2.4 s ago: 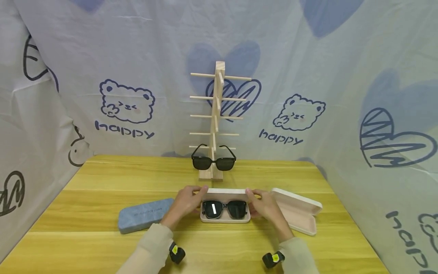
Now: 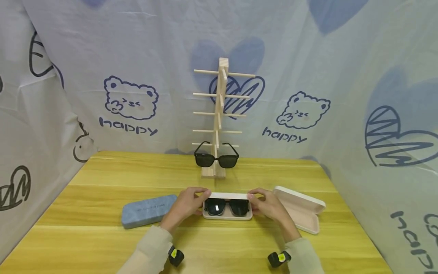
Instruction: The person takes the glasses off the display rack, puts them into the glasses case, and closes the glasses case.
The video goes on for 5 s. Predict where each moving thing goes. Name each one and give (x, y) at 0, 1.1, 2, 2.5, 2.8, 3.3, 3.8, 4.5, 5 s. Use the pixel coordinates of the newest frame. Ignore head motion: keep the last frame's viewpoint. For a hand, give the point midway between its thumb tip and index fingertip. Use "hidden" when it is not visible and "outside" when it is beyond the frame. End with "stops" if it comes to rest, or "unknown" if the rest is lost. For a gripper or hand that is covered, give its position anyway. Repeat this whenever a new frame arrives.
left hand: (210, 189) (211, 195) (209, 203) (209, 202) (206, 197) (192, 174) (191, 158) (200, 148) (201, 148)
right hand: (244, 192) (244, 197) (246, 202) (246, 202) (246, 200) (249, 187) (246, 167) (237, 153) (233, 153)

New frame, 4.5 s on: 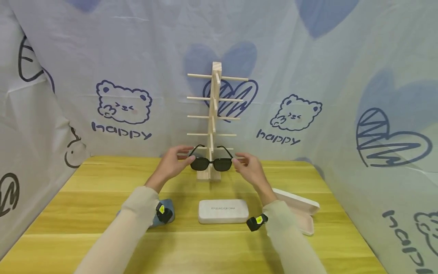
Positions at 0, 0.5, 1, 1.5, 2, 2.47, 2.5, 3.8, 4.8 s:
black sunglasses: (211, 162) (211, 163) (211, 163) (212, 170) (210, 177) (210, 182) stops
left hand: (194, 151) (195, 151) (195, 152) (193, 159) (191, 169) (191, 172) stops
right hand: (232, 156) (228, 155) (229, 156) (230, 161) (228, 167) (228, 171) (228, 171) (225, 176) (224, 176)

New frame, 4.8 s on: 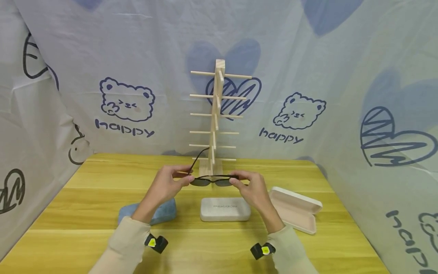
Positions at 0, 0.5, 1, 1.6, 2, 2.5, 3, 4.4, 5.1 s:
black sunglasses: (212, 180) (213, 180) (213, 180) (213, 181) (213, 181) (214, 186) (218, 189) (233, 194) (247, 197)
left hand: (193, 171) (194, 171) (195, 173) (196, 175) (196, 176) (197, 179) (200, 182) (212, 185) (225, 187)
right hand: (227, 175) (227, 175) (228, 175) (228, 175) (228, 175) (228, 178) (232, 180) (247, 184) (261, 187)

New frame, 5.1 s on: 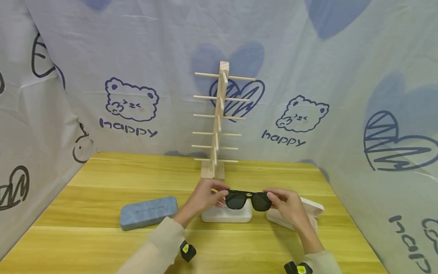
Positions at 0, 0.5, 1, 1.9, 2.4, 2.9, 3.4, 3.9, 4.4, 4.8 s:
black sunglasses: (248, 199) (260, 202) (272, 207) (288, 211) (291, 214) stops
left hand: (227, 188) (237, 191) (250, 194) (265, 197) (267, 199) (269, 199) (269, 200) (269, 202) (266, 203) (263, 194)
right hand: (263, 189) (273, 192) (285, 198) (301, 204) (304, 207) (306, 209) (305, 211) (305, 213) (306, 214) (315, 207)

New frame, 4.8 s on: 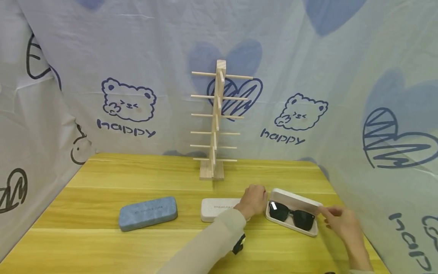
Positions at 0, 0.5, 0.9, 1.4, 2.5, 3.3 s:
left hand: (263, 193) (270, 184) (272, 190) (272, 191) (273, 198) (272, 199)
right hand: (315, 205) (312, 197) (311, 198) (311, 202) (307, 211) (307, 213)

